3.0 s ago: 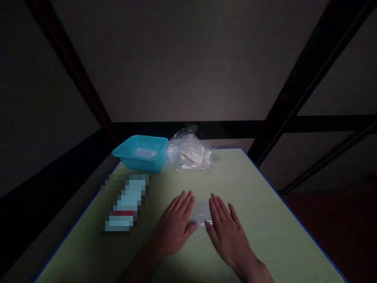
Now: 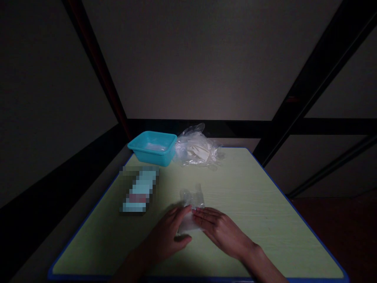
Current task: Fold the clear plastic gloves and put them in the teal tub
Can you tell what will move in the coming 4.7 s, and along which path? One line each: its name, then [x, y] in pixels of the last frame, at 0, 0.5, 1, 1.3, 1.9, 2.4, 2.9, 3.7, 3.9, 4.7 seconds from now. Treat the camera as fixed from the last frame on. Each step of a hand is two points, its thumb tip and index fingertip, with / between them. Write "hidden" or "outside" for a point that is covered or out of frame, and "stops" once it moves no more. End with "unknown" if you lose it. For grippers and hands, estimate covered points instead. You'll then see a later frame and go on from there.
clear plastic glove: [191, 210] [190, 209] [192, 200] [192, 198] [194, 200] [197, 203] [196, 204] [195, 200] stops
left hand: [185, 237]/[192, 208] [185, 233]/[191, 211] [184, 203]/[186, 195] [183, 199]/[183, 186] [181, 200]/[174, 180] [200, 216]/[197, 194] [206, 221]/[196, 196] [195, 225]/[191, 200] stops
right hand: [199, 229]/[190, 220] [200, 221]/[193, 222] [198, 194]/[204, 201] [201, 193]/[201, 197] [208, 189]/[203, 190] [198, 210]/[192, 193] [196, 215]/[191, 195] [204, 212]/[197, 202] [202, 207]/[200, 206] [203, 202]/[199, 205]

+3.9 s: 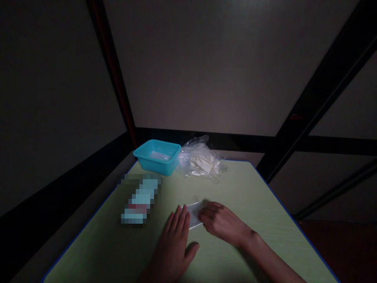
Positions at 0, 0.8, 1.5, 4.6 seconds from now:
clear plastic glove: [195, 215] [194, 213] [196, 212] [167, 160]
left hand: [194, 242]/[192, 213] [194, 241]/[191, 214] [190, 207]/[187, 214] [169, 152]/[170, 149]
right hand: [203, 221]/[201, 221] [204, 216]/[200, 219] [205, 199]/[207, 196] [194, 147]/[191, 149]

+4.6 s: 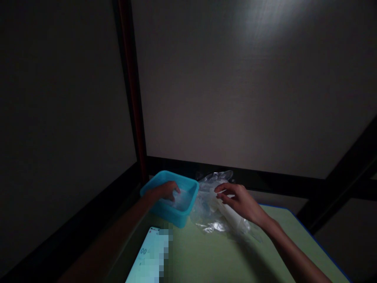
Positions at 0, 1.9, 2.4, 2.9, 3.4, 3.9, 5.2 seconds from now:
white rubber glove: [230, 212] [230, 212] [230, 212] [230, 212] [230, 212] [230, 212] [273, 258]
left hand: [182, 188]/[183, 184] [177, 203]/[180, 199] [178, 207]/[180, 203] [178, 204]/[180, 201] [177, 205]/[180, 201] [178, 189]/[184, 189] outside/[243, 241]
right hand: [218, 195]/[214, 196] [179, 203]/[180, 199] unknown

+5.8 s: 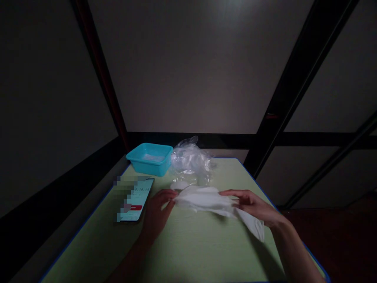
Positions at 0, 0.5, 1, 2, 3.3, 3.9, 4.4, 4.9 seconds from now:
white rubber glove: [215, 203] [208, 232] [204, 211] [202, 223] [199, 224] [200, 216] stops
left hand: [175, 201]/[176, 199] [183, 215]/[188, 210] [185, 193]/[184, 195] [196, 221]/[204, 217] [184, 254]/[196, 234] [185, 210]/[187, 209] [177, 216]/[178, 204] [170, 215]/[179, 202]
right hand: [231, 210]/[219, 197] [232, 226]/[223, 206] [241, 213]/[242, 213] [216, 217]/[200, 206] [235, 223]/[236, 230] [230, 209]/[229, 216] [229, 211]/[229, 216] [232, 213]/[227, 206]

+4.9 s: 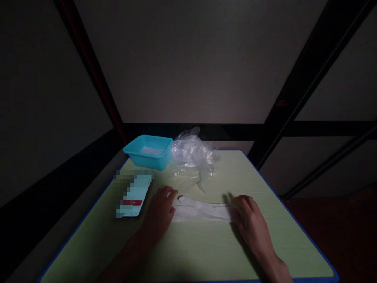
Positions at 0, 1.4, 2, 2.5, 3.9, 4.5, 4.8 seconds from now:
white rubber glove: [199, 211] [205, 214] [210, 214] [220, 214] [191, 215] [195, 214] [195, 217]
left hand: [171, 210]/[180, 197] [181, 225]/[190, 205] [174, 228]/[187, 219] [210, 245]/[218, 214] [181, 249]/[198, 232] [187, 237]/[195, 208] [194, 228]/[192, 219]
right hand: [237, 209]/[230, 201] [235, 212]/[240, 213] [250, 207]/[253, 198] [247, 205]/[243, 193] [211, 214]/[203, 219] [206, 220]/[199, 221] [197, 207]/[195, 212]

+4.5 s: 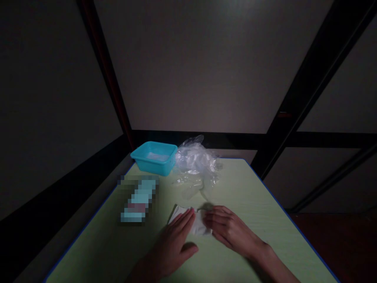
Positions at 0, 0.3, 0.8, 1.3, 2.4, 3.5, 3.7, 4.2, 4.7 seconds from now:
white rubber glove: [197, 222] [198, 224] [203, 233] [203, 232] [203, 243] [198, 244] [200, 245] [201, 249] [200, 229]
left hand: [189, 246]/[197, 216] [196, 237]/[195, 228] [199, 249]/[214, 242] [194, 236]/[205, 233] [189, 272]/[210, 257] [180, 243]/[193, 240] [193, 250]/[201, 241] [197, 267]/[200, 241] [194, 240]/[191, 199]
right hand: [208, 228]/[202, 229] [201, 213]/[198, 218] [199, 208]/[202, 204] [198, 207]/[200, 203] [206, 235]/[197, 228] outside/[188, 266] [203, 278]/[189, 266] [205, 254]/[205, 233] [201, 228]/[209, 212]

